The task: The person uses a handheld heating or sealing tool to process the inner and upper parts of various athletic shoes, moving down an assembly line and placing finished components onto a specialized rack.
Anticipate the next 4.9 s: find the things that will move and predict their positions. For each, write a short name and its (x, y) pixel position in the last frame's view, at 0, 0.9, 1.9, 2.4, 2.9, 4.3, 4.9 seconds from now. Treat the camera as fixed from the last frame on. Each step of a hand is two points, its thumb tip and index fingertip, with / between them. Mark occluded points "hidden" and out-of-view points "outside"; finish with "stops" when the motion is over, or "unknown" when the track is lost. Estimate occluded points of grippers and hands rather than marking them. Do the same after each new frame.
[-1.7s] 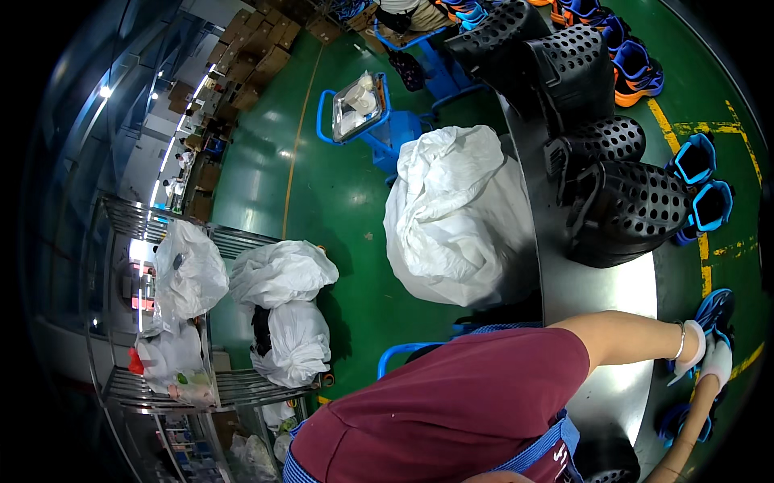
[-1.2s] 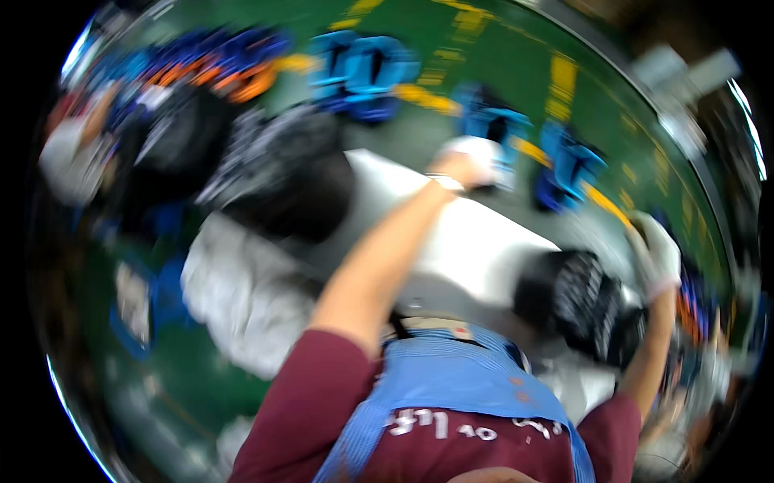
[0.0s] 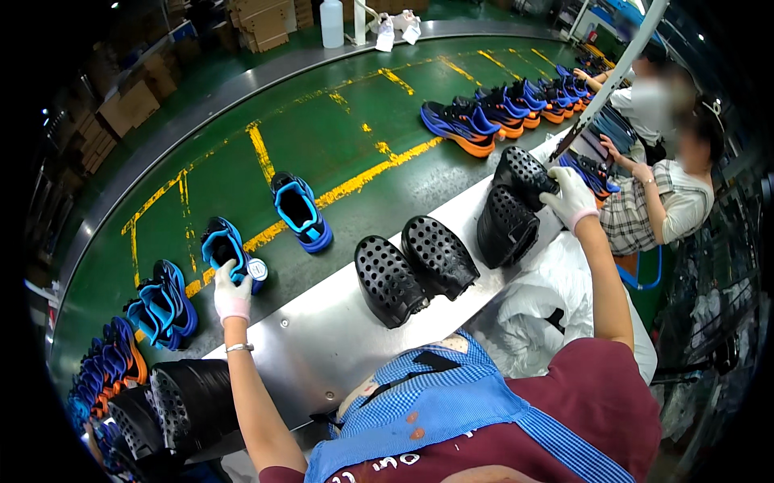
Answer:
black and light-blue sneaker with round tag: (229, 252) (232, 250) (211, 267) stops
black and light-blue sneaker: (301, 213) (301, 213) (301, 213) (280, 214) (273, 215) (192, 309) (210, 423)
black perforated shoe insert: (528, 173) (538, 167) (302, 235) (313, 213) hidden hidden hidden
left hand: (246, 277)/(232, 262) (246, 271)/(223, 255) (305, 246)/(312, 242) (327, 236)/(320, 229) (330, 240)/(322, 242) (266, 285)/(252, 271) (321, 355)/(312, 352)
right hand: (547, 197)/(553, 174) (554, 191)/(566, 171) (325, 250)/(350, 232) (321, 204)/(351, 191) (310, 225)/(312, 220) (364, 356)/(364, 340) (342, 348)/(344, 344)

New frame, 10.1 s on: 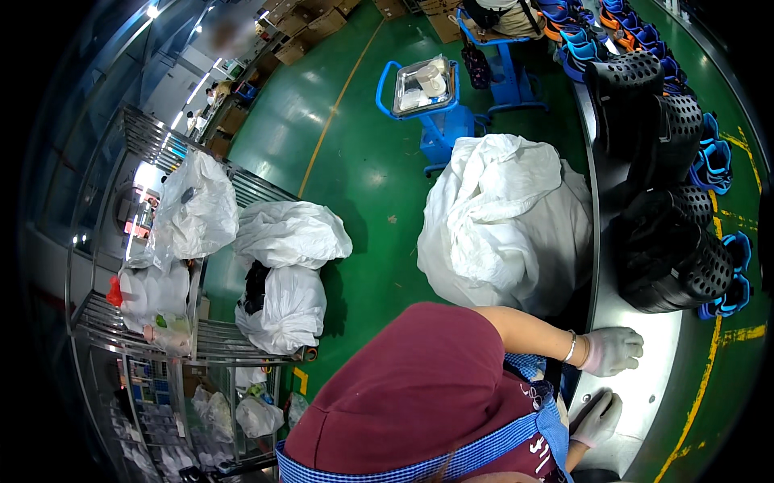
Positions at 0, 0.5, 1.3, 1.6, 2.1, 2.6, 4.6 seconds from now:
left hand: (621, 370)/(627, 365) (620, 370)/(627, 365) (620, 370)/(627, 365) (621, 370)/(631, 364) (622, 370)/(634, 364) (621, 370)/(634, 364) (651, 379)/(663, 380)

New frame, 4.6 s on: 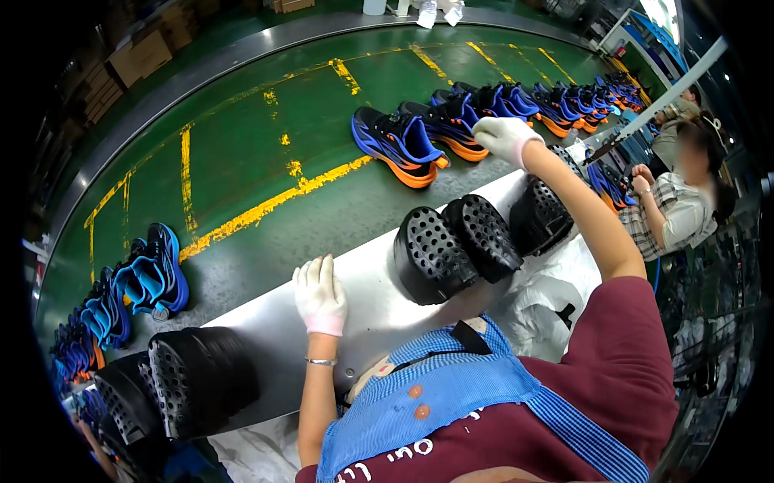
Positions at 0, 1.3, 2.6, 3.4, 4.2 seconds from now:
black, blue and orange sneaker with round tag: (397, 146) (346, 212) (328, 201) stops
black, blue and orange sneaker: (445, 127) (365, 163) (348, 164) stops
black perforated shoe insert: hidden hidden (560, 209) (563, 210) (421, 264)
left hand: (335, 276)/(329, 258) (303, 167)/(311, 171) (348, 227)/(341, 218) (344, 239)/(332, 213) (390, 217)/(388, 193)
right hand: (478, 140)/(478, 138) (356, 185)/(366, 180) (573, 224)/(574, 204) (576, 234)/(582, 214) (430, 251)/(430, 239)

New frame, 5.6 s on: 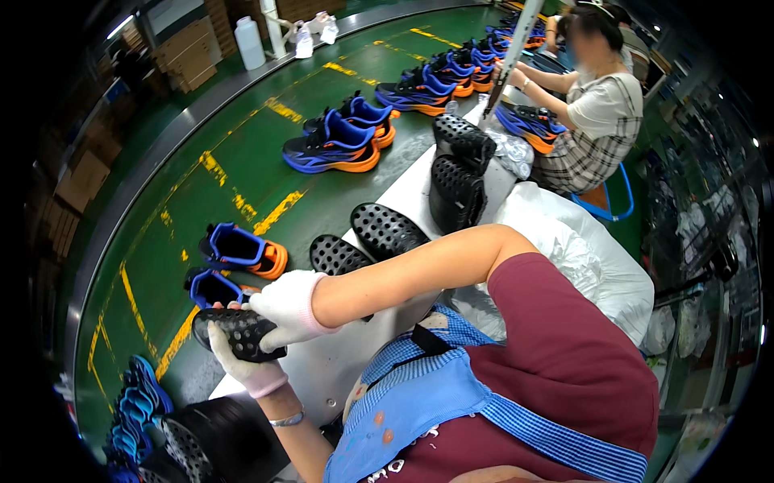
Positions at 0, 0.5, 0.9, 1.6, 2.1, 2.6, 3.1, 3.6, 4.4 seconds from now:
black, blue and orange sneaker with round tag: (215, 290) (212, 297) (216, 295) (218, 293) (217, 294) (233, 299) (241, 299) (218, 307) (206, 301)
black perforated shoe insert: (238, 333) (247, 287) (235, 279) hidden hidden hidden hidden hidden hidden
black perforated shoe insert: (463, 138) (463, 138) (463, 138) (463, 138) (463, 138) (463, 138) (463, 138) (463, 138) (476, 125)
left hand: (210, 327)/(219, 304) (243, 315)/(232, 307) (267, 293)/(256, 291) (275, 294)/(269, 297) (252, 291)/(253, 308) (269, 299)/(260, 310) (226, 302)/(217, 310) (209, 306)/(200, 308) (266, 273)/(255, 267)
right hand: (275, 343)/(274, 311) (265, 301)/(277, 273) (235, 277)/(247, 252) (230, 290)/(230, 286) (224, 287)/(229, 275) (439, 135)/(433, 125) (471, 143)/(467, 137) (512, 111)/(512, 103) (496, 142)/(497, 122)

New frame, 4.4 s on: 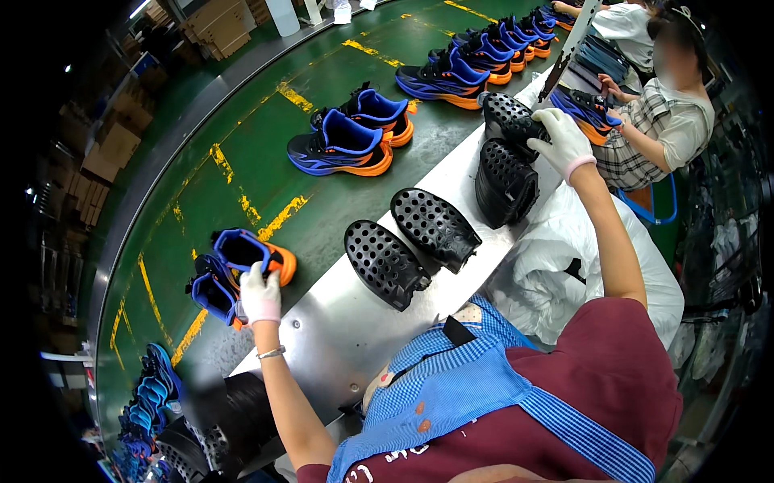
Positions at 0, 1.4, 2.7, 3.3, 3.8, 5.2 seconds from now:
black, blue and orange sneaker with round tag: (218, 293) (218, 293) (218, 293) (218, 293) (207, 296) (206, 304)
black, blue and orange sneaker: (254, 256) (255, 255) (256, 246) (248, 265) (247, 261) (231, 261)
black perforated shoe insert: (514, 121) (291, 244) hidden hidden hidden hidden
left hand: (279, 270)/(268, 262) (322, 268)/(295, 256) (318, 248)/(309, 252) (276, 287)/(257, 277) (237, 267)/(221, 274) (247, 281)/(222, 269)
right hand: (535, 142)/(539, 119) (295, 237)/(313, 215) (264, 249)/(268, 240) (464, 145)/(456, 133) (518, 161)/(514, 153) (538, 167)/(537, 156)

